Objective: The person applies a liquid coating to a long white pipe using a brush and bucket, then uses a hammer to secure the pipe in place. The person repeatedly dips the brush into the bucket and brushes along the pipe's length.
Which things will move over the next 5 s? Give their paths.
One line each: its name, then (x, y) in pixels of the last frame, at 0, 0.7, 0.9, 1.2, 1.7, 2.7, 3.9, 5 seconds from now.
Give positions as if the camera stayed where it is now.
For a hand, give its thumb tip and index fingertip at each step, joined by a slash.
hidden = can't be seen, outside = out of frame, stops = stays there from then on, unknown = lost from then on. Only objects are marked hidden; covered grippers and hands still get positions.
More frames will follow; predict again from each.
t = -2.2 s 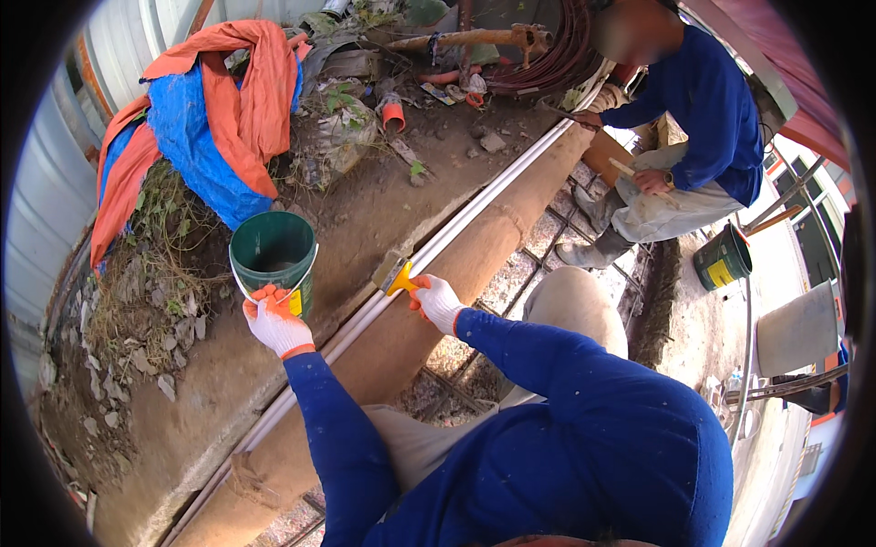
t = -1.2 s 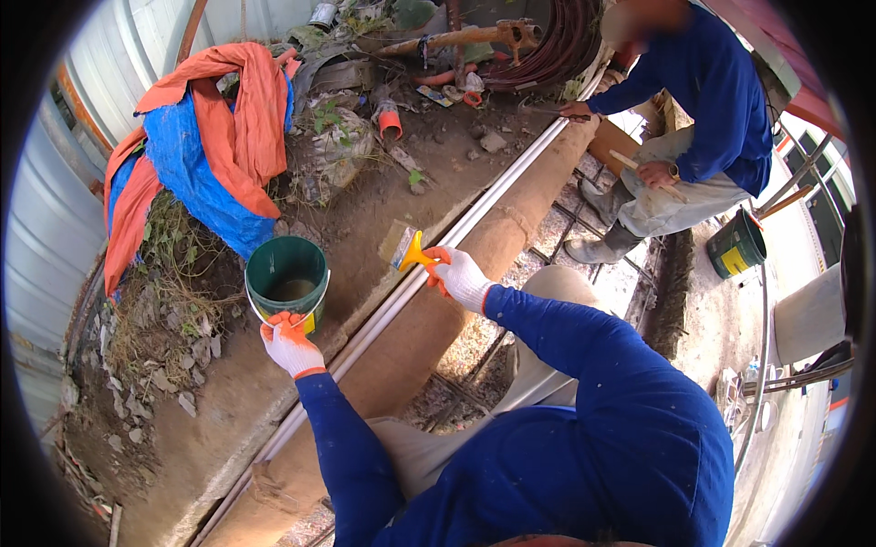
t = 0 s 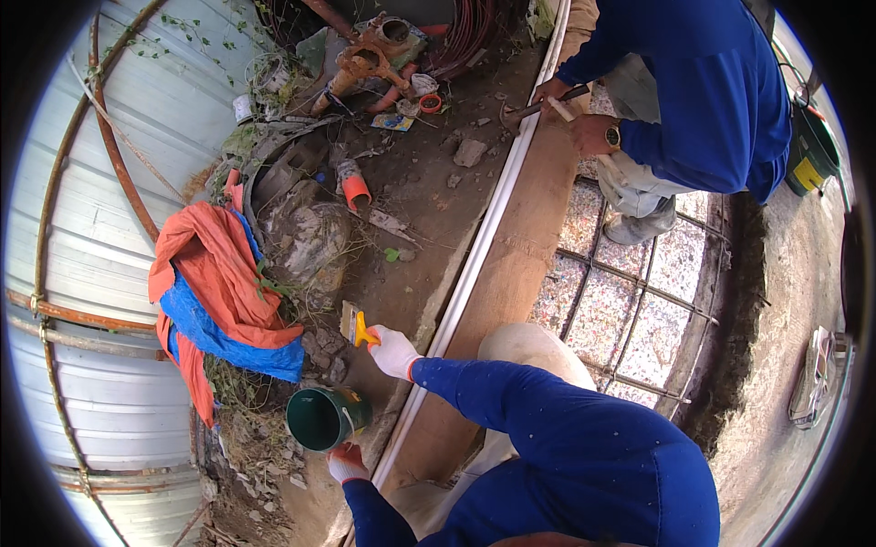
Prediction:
yellow-handled paintbrush: (359, 327) (347, 310) (353, 312) (353, 312) (344, 312) (350, 311) (355, 320) (345, 321)
left hand: (333, 444)/(328, 443) (323, 475)/(328, 473) (326, 468)/(326, 464) (327, 463)/(325, 459) (316, 469)/(323, 469) (388, 499)/(373, 499) (393, 493)/(388, 495) (392, 494)/(385, 494)

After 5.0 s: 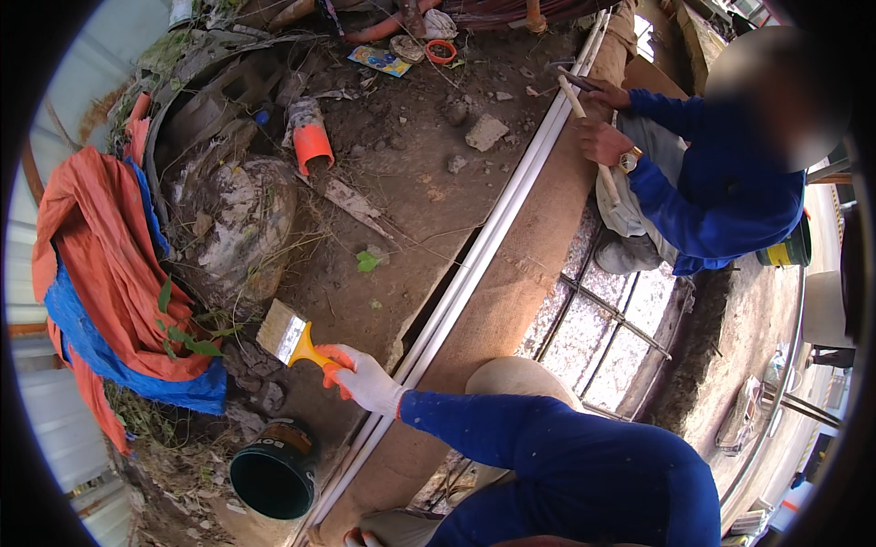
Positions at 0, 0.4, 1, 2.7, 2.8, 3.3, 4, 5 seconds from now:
yellow-handled paintbrush: (298, 343) (298, 341) (298, 343) (303, 335) (306, 327) (288, 338) (365, 243) (326, 272)
right hand: (327, 368)/(318, 352) (327, 370)/(317, 355) (327, 369)/(317, 352) (332, 361)/(322, 344) (334, 357)/(324, 339) (325, 358)/(311, 341) (374, 289)/(378, 265) (347, 322)/(346, 292)

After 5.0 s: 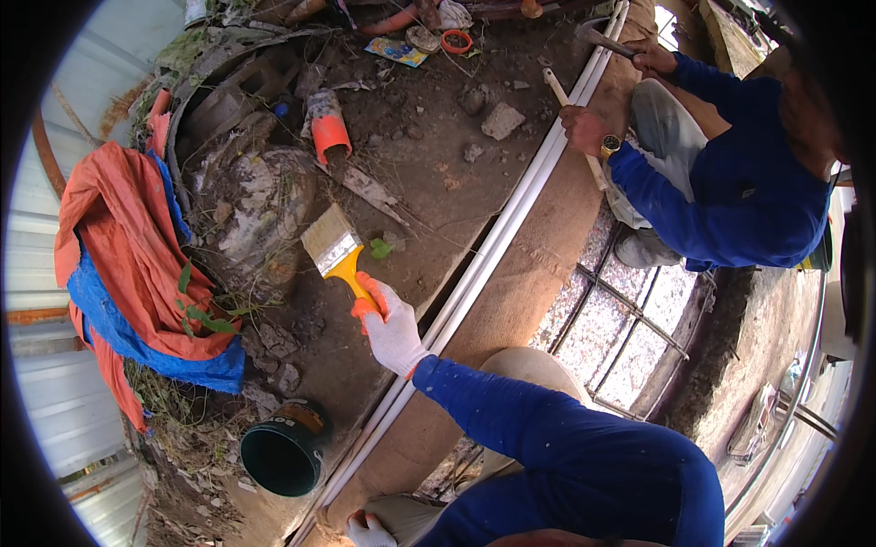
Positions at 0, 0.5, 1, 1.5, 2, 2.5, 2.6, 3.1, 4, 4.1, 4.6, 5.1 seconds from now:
yellow-handled paintbrush: (341, 257) (344, 260) (345, 261) (335, 262) (338, 262) (351, 237) (381, 223) (372, 224) (358, 235) (357, 237) stops
right hand: (360, 306)/(360, 277) (361, 307)/(361, 279) (361, 308)/(360, 280) (356, 309)/(356, 282) (356, 310)/(355, 284) (372, 288)/(376, 259) (384, 276)/(390, 250) (379, 280)/(386, 251) (371, 293)/(374, 260) stops

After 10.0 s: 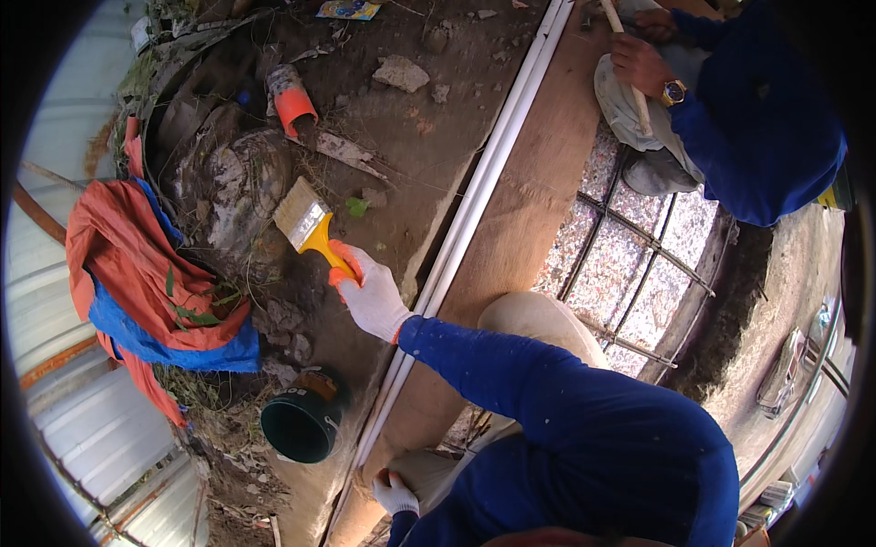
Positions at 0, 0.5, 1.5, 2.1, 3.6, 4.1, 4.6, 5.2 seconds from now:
yellow-handled paintbrush: (312, 231) (307, 237) (306, 238) (308, 246) (318, 241) (302, 225) (290, 223) (285, 229)
bundle of long white pipes: (468, 215) (468, 215) (468, 215) (468, 215) (468, 215) (468, 215) (488, 172) (498, 170)
left hand: (393, 476)/(387, 473) (393, 477)/(387, 473) (396, 472)/(386, 468) (395, 473)/(400, 473) (400, 464)/(404, 465) (423, 412)/(418, 402) (449, 263)/(432, 255) (455, 279)/(436, 275)
right hand: (336, 277)/(336, 250) (334, 283)/(332, 254) (335, 283)/(333, 255) (337, 286)/(332, 259) (351, 277)/(348, 251) (334, 272)/(327, 242) (321, 266)/(317, 233) (319, 273)/(313, 243)

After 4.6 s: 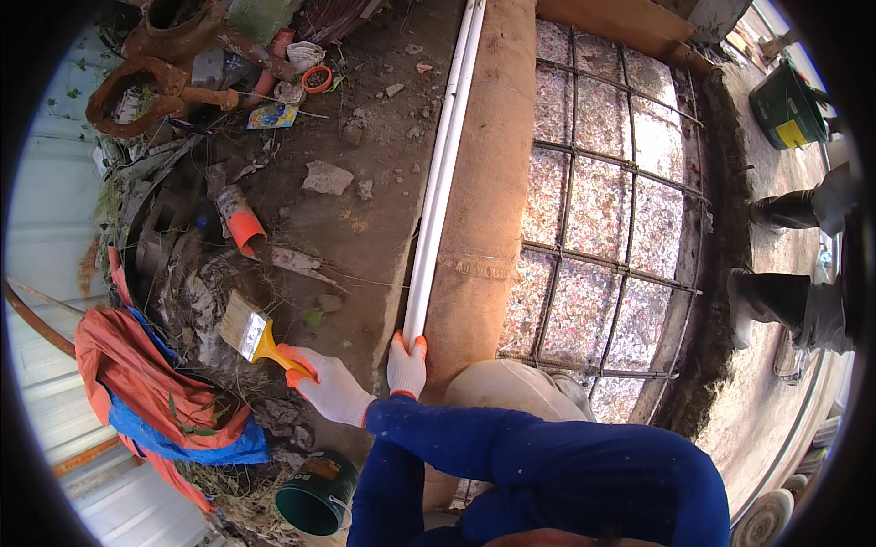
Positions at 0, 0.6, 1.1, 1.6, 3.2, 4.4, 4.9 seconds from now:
bundle of long white pipes: (426, 257) (429, 257) (406, 253) (424, 256) (430, 252) (427, 261) (425, 261)
left hand: (419, 341)/(404, 334) (425, 356)/(409, 354) (400, 362)/(385, 363) (414, 353)/(402, 356) (422, 350)/(408, 320) (421, 354)/(402, 324) (415, 373)/(395, 346)

